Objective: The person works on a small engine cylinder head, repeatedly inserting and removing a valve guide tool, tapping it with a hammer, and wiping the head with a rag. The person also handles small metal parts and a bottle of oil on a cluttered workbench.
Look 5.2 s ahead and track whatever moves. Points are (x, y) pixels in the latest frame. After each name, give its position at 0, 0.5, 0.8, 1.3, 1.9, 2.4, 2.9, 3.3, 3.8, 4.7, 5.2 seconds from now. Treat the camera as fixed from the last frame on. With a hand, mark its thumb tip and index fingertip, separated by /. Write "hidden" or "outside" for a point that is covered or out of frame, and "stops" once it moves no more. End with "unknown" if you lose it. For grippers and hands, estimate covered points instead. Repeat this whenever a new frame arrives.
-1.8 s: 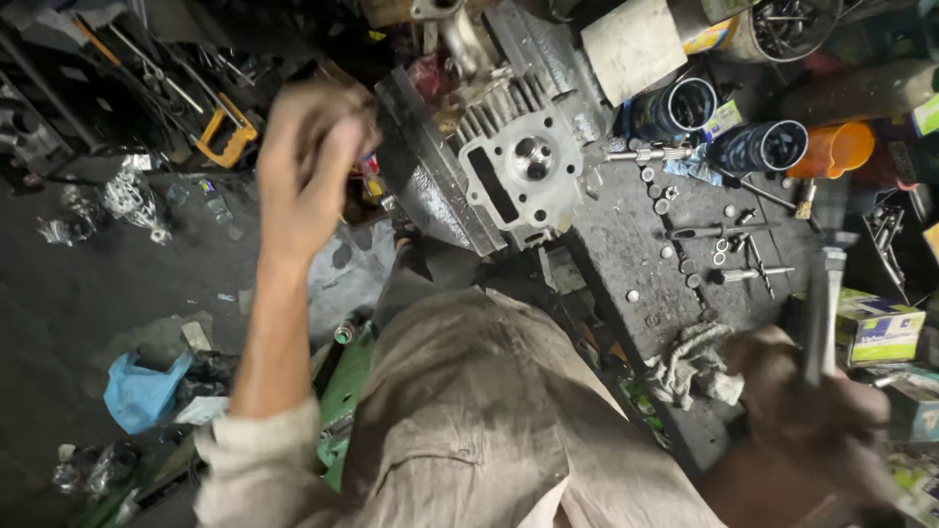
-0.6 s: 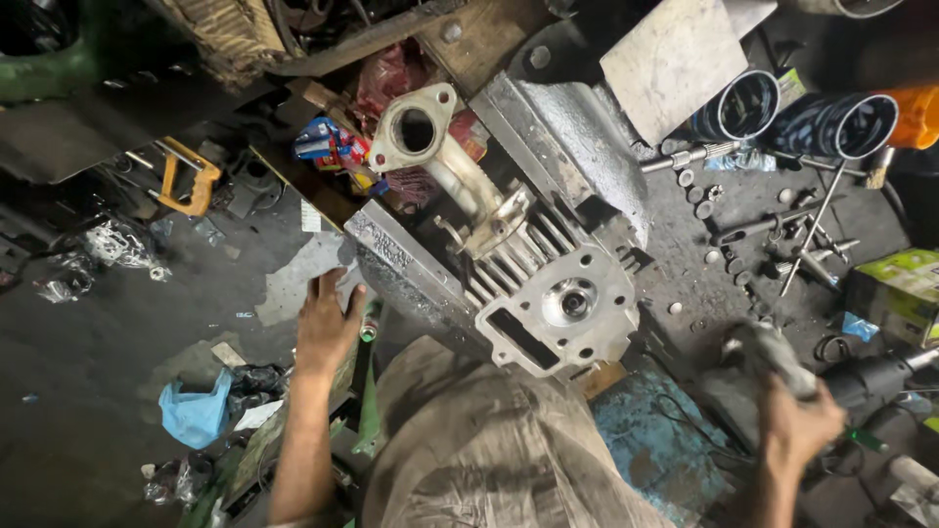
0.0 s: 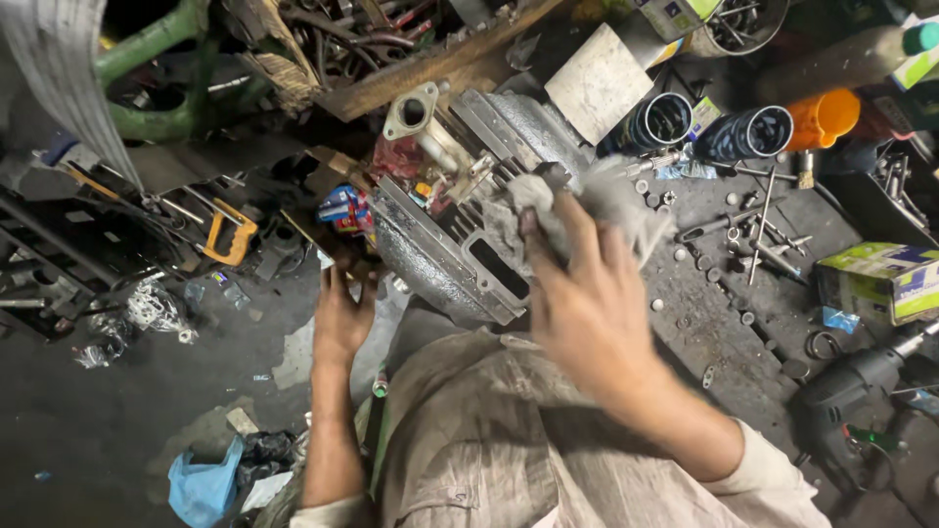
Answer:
aluminium cylinder head with intake pipe: (496, 242) (496, 242) (496, 242) (496, 242) (511, 236) (504, 227) (524, 249) (612, 368) (516, 276) (528, 256) (516, 241)
grey cloth rag: (580, 213) (562, 250) (616, 256) (690, 262) (699, 250) stops
steel vise handle rod: hidden hidden hidden hidden hidden (291, 255) (433, 289) hidden hidden hidden (310, 258)
left hand: (372, 276)/(352, 259) (372, 302)/(349, 281) (367, 287)/(352, 267) (407, 257)/(389, 231) (426, 246)/(428, 245) (289, 236)/(301, 215) (416, 262)/(448, 265) (481, 334)/(502, 318) (573, 303)/(585, 282) (419, 310)/(427, 303) (324, 219)/(365, 214)
right hand: (549, 279)/(540, 233) (554, 301)/(546, 243) (623, 278)/(592, 219) (701, 276)/(731, 218) (509, 245)/(491, 210) (515, 253)/(504, 212) (545, 263)/(517, 221) (612, 276)/(544, 217) (596, 159)/(583, 145) (548, 288)/(549, 289) (541, 282)/(543, 279)

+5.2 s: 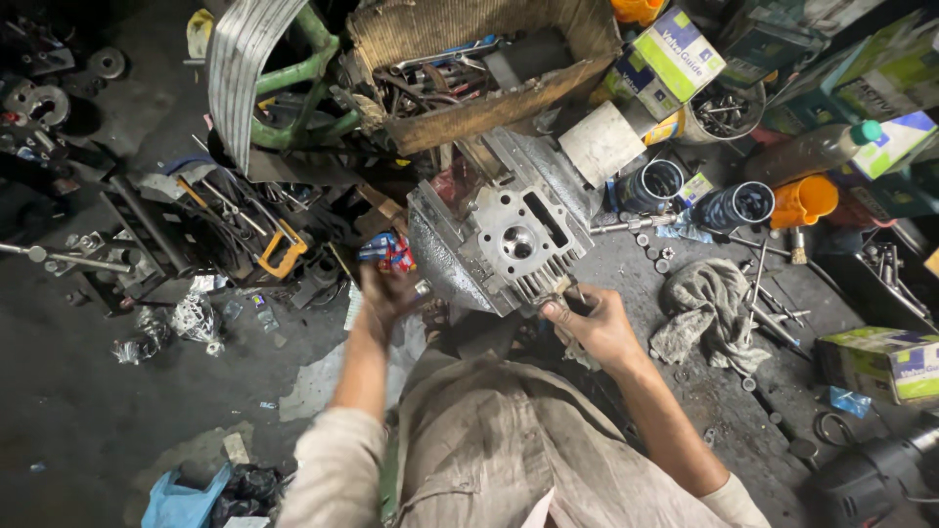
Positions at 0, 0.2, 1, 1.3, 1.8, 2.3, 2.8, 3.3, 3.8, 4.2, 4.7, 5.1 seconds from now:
grey cloth rag: (707, 311) (707, 311) (707, 311) (707, 311) (681, 324) (674, 321) (674, 321) (661, 313) (643, 302) (515, 414) (538, 395) (566, 379)
steel T-handle valve tool: (772, 326) (772, 326) (772, 326) (772, 326) (772, 326) (773, 328) (938, 352) (576, 320) (561, 432) (515, 466) (537, 461) (586, 412)
small bluish cutter head: hidden hidden hidden hidden hidden hidden hidden (492, 259) (549, 400) hidden hidden hidden
steel vise handle rod: (352, 273) (339, 206) hidden hidden (403, 331) (391, 312) (374, 282) (455, 307) stops
left hand: (371, 242)/(405, 247) (306, 183)/(385, 191) (507, 326)/(496, 317) (449, 311)/(472, 298) (448, 301)/(466, 306) (394, 207)/(411, 215) (342, 262)/(372, 288) (489, 320)/(510, 273) (520, 425)/(518, 403) (491, 434)/(504, 415) (524, 407)/(507, 384) (558, 377)/(563, 363)
right hand: (547, 306)/(550, 308) (545, 305)/(546, 304) (548, 307)/(537, 288) (606, 316)/(655, 275) (631, 342)/(666, 303) (731, 315)/(760, 311) (903, 364)/(938, 361) (674, 340)/(703, 297) (688, 314)/(684, 299) (529, 438)/(511, 391) (544, 426)/(547, 407) (572, 407)/(565, 376)

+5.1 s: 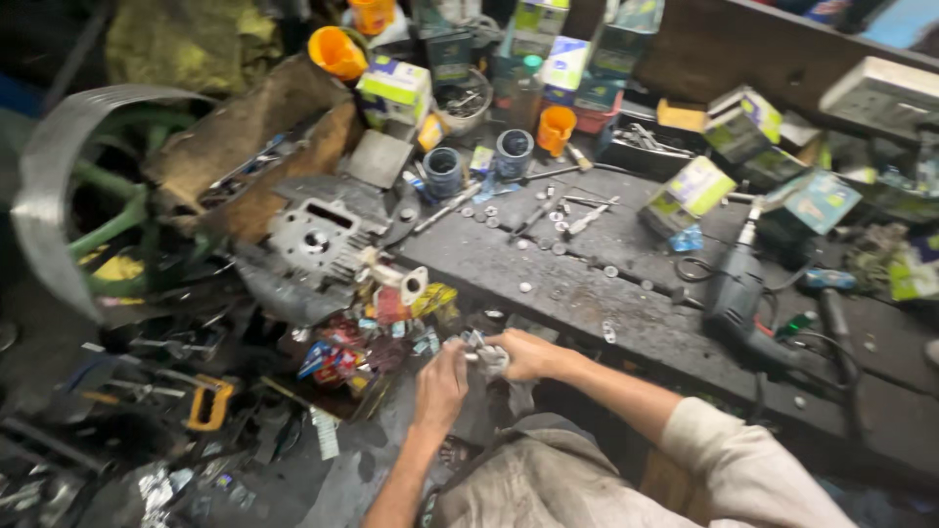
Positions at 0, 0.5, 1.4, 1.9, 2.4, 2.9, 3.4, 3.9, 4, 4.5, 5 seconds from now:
grey cloth rag: (496, 364) (534, 403) (600, 308) (629, 286) stops
steel T-handle valve tool: (469, 356) (511, 395) (474, 412) (493, 368) (495, 345) (503, 317) (499, 287) (482, 277) (479, 278) (496, 297) (490, 297)
small bluish cutter head: hidden hidden (497, 416) (518, 386) (515, 359) (522, 333) (521, 306) (506, 291) (501, 292) (521, 314) (539, 313)
left hand: (463, 355)/(462, 342) (507, 395)/(525, 375) (454, 385)/(454, 405) (469, 331)/(473, 355) (463, 306)/(470, 334) (468, 278)/(474, 306) (468, 251)/(472, 281) (442, 245)/(453, 274) (434, 249)/(448, 280) (456, 264)/(467, 291) (451, 264)/(462, 291)
right hand: (493, 375)/(474, 353) (526, 433)/(502, 413) (643, 292)/(650, 270) (523, 373)/(517, 409) (519, 367)/(517, 368) (527, 350)/(522, 333) (520, 316)/(522, 296) (515, 300)/(516, 294) (520, 312)/(516, 285) (521, 320)/(514, 313) (520, 322)/(516, 298)

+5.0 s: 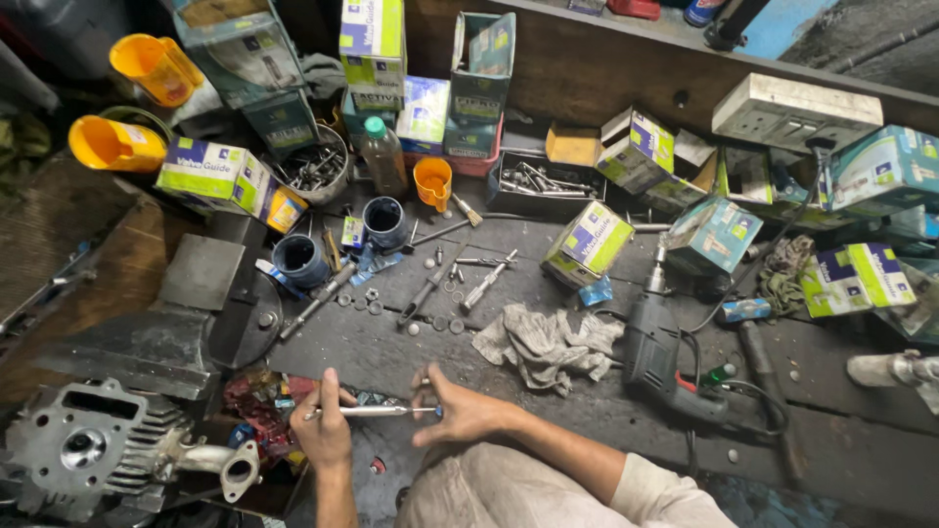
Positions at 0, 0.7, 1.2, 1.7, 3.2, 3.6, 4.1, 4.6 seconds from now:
steel T-handle valve tool: (374, 411) (393, 421) (389, 419) (406, 377) outside outside outside (323, 516)
small silver toothed cutter head: hidden hidden hidden (471, 297) (360, 492) (360, 497) (365, 485) (363, 469)
left hand: (327, 372)/(350, 395) (336, 392)/(365, 416) (333, 409)/(367, 417) (405, 393)/(394, 374) outside outside outside/(315, 521) outside/(305, 506)
right hand: (416, 433)/(412, 395) (534, 170)/(535, 159) (525, 182)/(534, 172) (481, 298)/(469, 285) (343, 470)/(388, 486) (346, 471)/(390, 497) (358, 456)/(394, 485) (354, 444)/(387, 484)

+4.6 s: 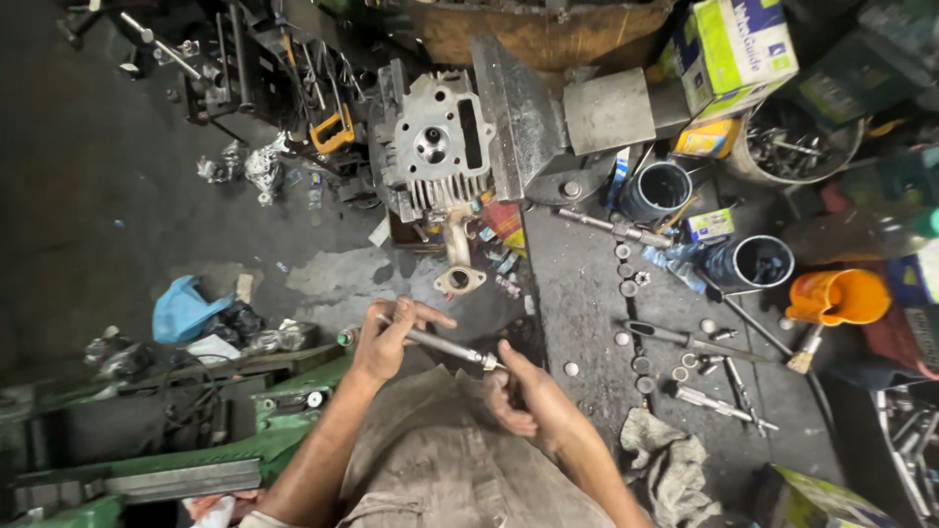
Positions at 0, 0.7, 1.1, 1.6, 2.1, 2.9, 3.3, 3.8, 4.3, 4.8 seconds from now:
steel T-handle valve tool: (445, 346) (426, 321) (384, 275) (520, 280) (482, 241) (475, 229) (478, 214) (467, 218) (496, 250) (472, 218)
small silver toothed cutter head: (490, 361) (472, 343) (436, 276) (505, 231) (483, 216) (480, 203) (463, 171) (467, 176) (462, 172) (458, 168)
left hand: (408, 299)/(443, 321) (387, 274)/(421, 305) (326, 272)/(396, 260) (379, 149)/(385, 134) (431, 118)/(433, 96) (435, 140)/(443, 120) (375, 101)/(382, 72) (325, 288)/(367, 224) (606, 212)/(628, 202) (404, 286)/(411, 285)
right hand: (507, 343)/(487, 390) (488, 327)/(468, 372) (358, 367)/(431, 271) (519, 291)/(521, 245) (487, 280)/(494, 224) (455, 254)/(477, 248) (528, 203)/(581, 166) (464, 234)/(500, 186) (484, 242)/(491, 261) (485, 244)/(484, 171)

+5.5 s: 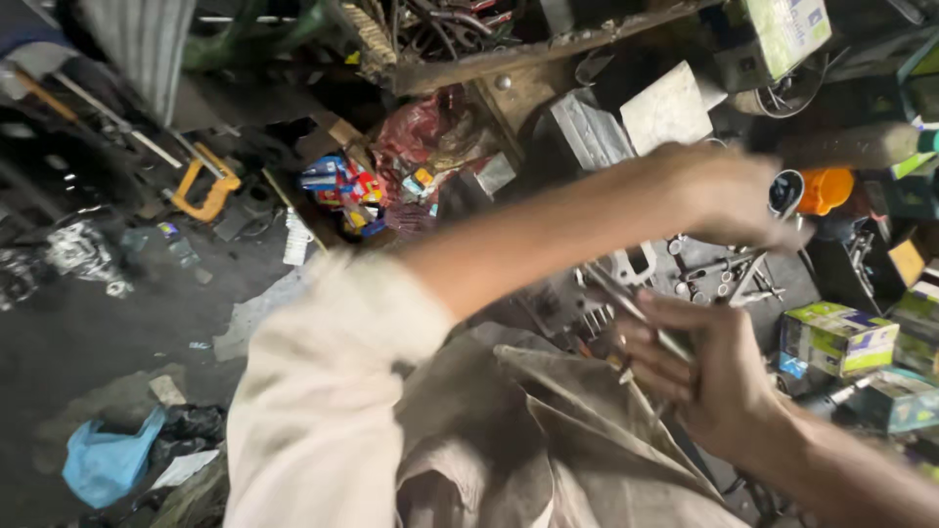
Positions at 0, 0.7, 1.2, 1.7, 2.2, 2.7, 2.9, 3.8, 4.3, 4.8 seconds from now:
steel T-handle valve tool: (640, 311) (611, 303) (657, 318) (818, 406) (765, 323) (706, 331) (703, 339) (747, 417) (687, 374) (863, 259)
small silver toothed cutter head: (580, 256) (581, 258) (672, 301) (772, 349) (795, 290) (713, 303) (704, 311) (763, 363) hidden hidden
left hand: (789, 282)/(743, 220) (583, 409)/(562, 375) (762, 309)/(751, 280) (533, 121)/(533, 96) (354, 412)/(338, 410) (336, 326)/(331, 320) (364, 273)/(356, 261) (688, 414)/(705, 374) (692, 373)/(704, 332) (582, 345)/(584, 341)
right hand: (635, 309)/(613, 299) (635, 322)/(625, 262) (641, 301)/(615, 296) (896, 480)/(819, 457) (738, 336)/(776, 319) (687, 341)/(694, 334) (689, 354)/(697, 333) (792, 456)/(788, 399) (729, 390)/(709, 349) (909, 255)/(899, 247)

